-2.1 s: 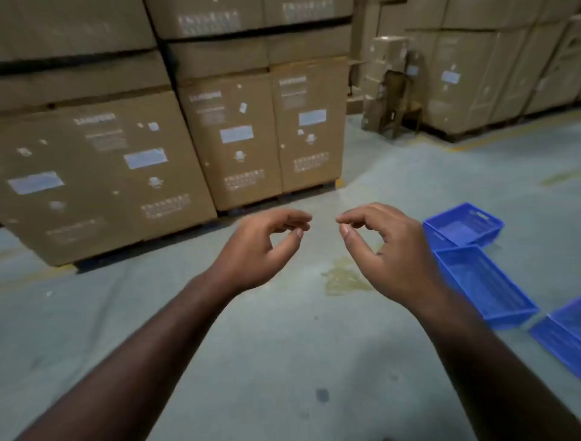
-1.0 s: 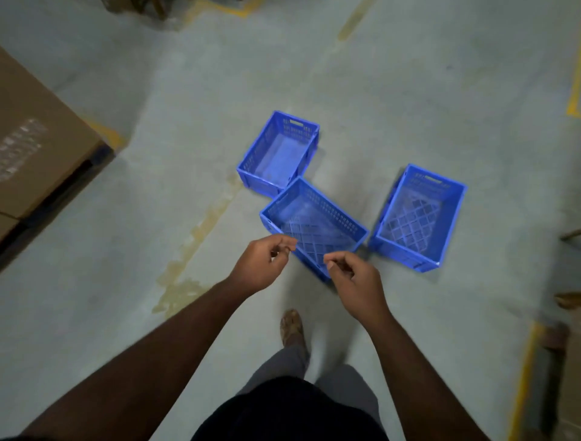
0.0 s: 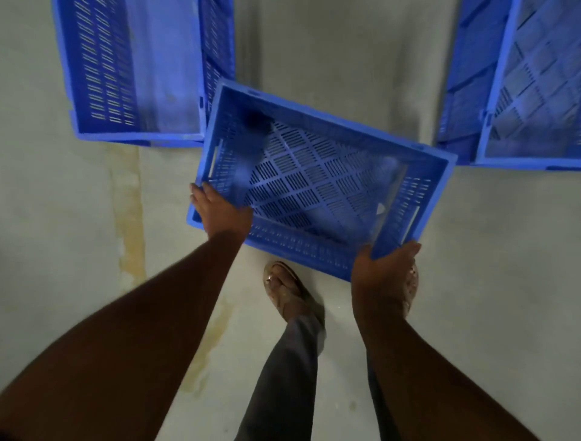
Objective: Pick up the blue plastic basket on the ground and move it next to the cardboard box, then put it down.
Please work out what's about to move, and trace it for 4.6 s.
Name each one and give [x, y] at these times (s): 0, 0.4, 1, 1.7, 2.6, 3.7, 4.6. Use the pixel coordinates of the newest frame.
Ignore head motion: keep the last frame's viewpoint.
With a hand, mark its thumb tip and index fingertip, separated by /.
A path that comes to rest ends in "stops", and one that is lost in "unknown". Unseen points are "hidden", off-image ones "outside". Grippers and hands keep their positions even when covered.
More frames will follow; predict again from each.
blue plastic basket with lattice bottom: [320, 182] [329, 191] [285, 302] outside outside outside outside
left hand: [249, 209]/[205, 192] [198, 199]/[194, 189] outside/[32, 413] unknown
right hand: [369, 241]/[411, 244] [407, 250]/[423, 244] outside unknown

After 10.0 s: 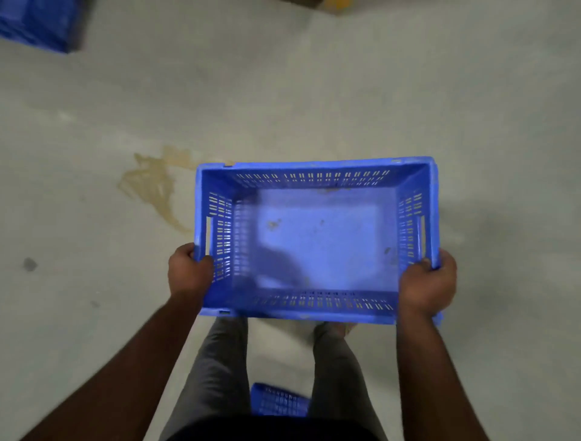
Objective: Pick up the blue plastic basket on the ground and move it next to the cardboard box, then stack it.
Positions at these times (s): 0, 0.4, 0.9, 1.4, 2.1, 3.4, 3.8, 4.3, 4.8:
blue plastic basket with solid bottom: [317, 241] [121, 148] outside outside outside outside outside outside outside
left hand: [208, 259]/[206, 255] outside outside outside outside outside outside outside outside
right hand: [426, 263]/[435, 252] [194, 102]/[220, 91] outside outside outside outside outside outside outside

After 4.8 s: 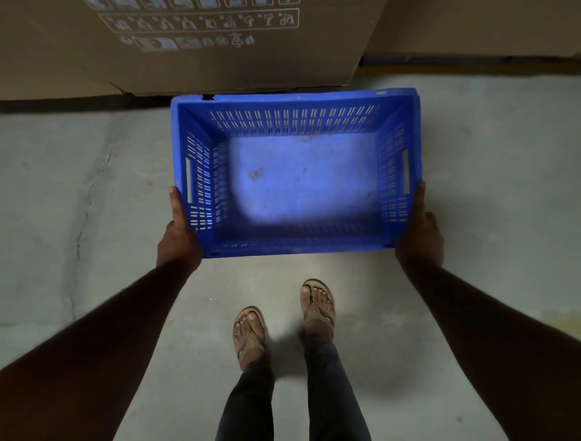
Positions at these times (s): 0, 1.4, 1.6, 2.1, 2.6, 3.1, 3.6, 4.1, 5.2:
blue plastic basket with solid bottom: [298, 173] [287, 154] stops

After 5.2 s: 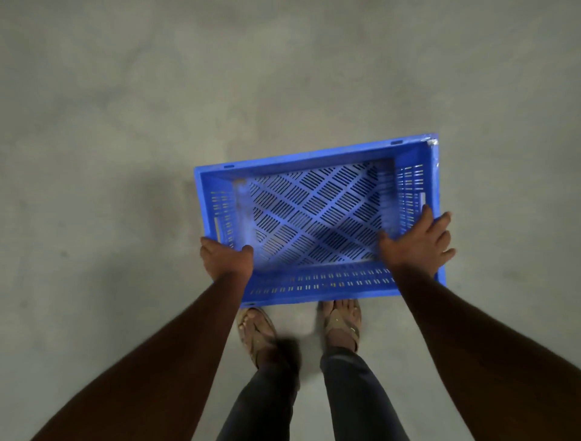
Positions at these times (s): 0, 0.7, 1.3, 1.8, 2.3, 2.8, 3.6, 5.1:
blue plastic basket with white-scuffed corner: [320, 221] outside hidden hidden hidden hidden hidden hidden
left hand: [248, 246]/[210, 245] outside unknown

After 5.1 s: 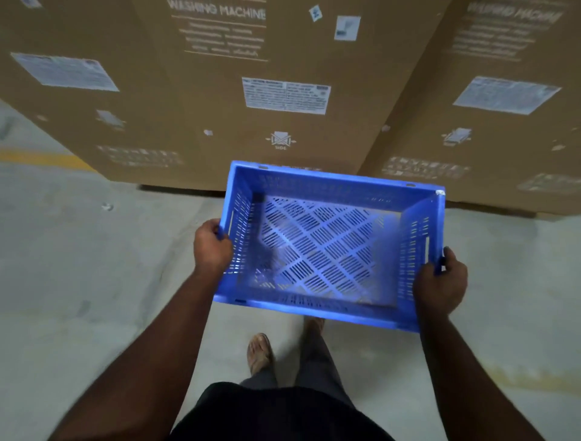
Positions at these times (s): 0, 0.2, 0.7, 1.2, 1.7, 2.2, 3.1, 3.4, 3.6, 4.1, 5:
blue plastic basket with white-scuffed corner: [330, 246] [333, 221] [323, 215] [323, 208] [322, 213] [320, 221] [324, 223] [325, 223] [325, 222] [308, 232] [308, 232]
left hand: [223, 241]/[231, 228] [245, 221]/[246, 213] [251, 219]/[250, 213] [254, 231]/[246, 227] [252, 236]/[245, 231] [249, 248]/[243, 241] [252, 247]/[248, 242] [252, 247]/[248, 241] [258, 248]/[245, 239] [237, 275]/[243, 268] outside
right hand: [434, 266]/[446, 251] [417, 240]/[424, 228] [386, 234]/[390, 227] [377, 252]/[393, 232] [381, 257]/[394, 228] [380, 262]/[393, 232] [383, 265]/[397, 233] [384, 268]/[398, 235] [380, 262]/[396, 238] [318, 250]/[310, 243] outside

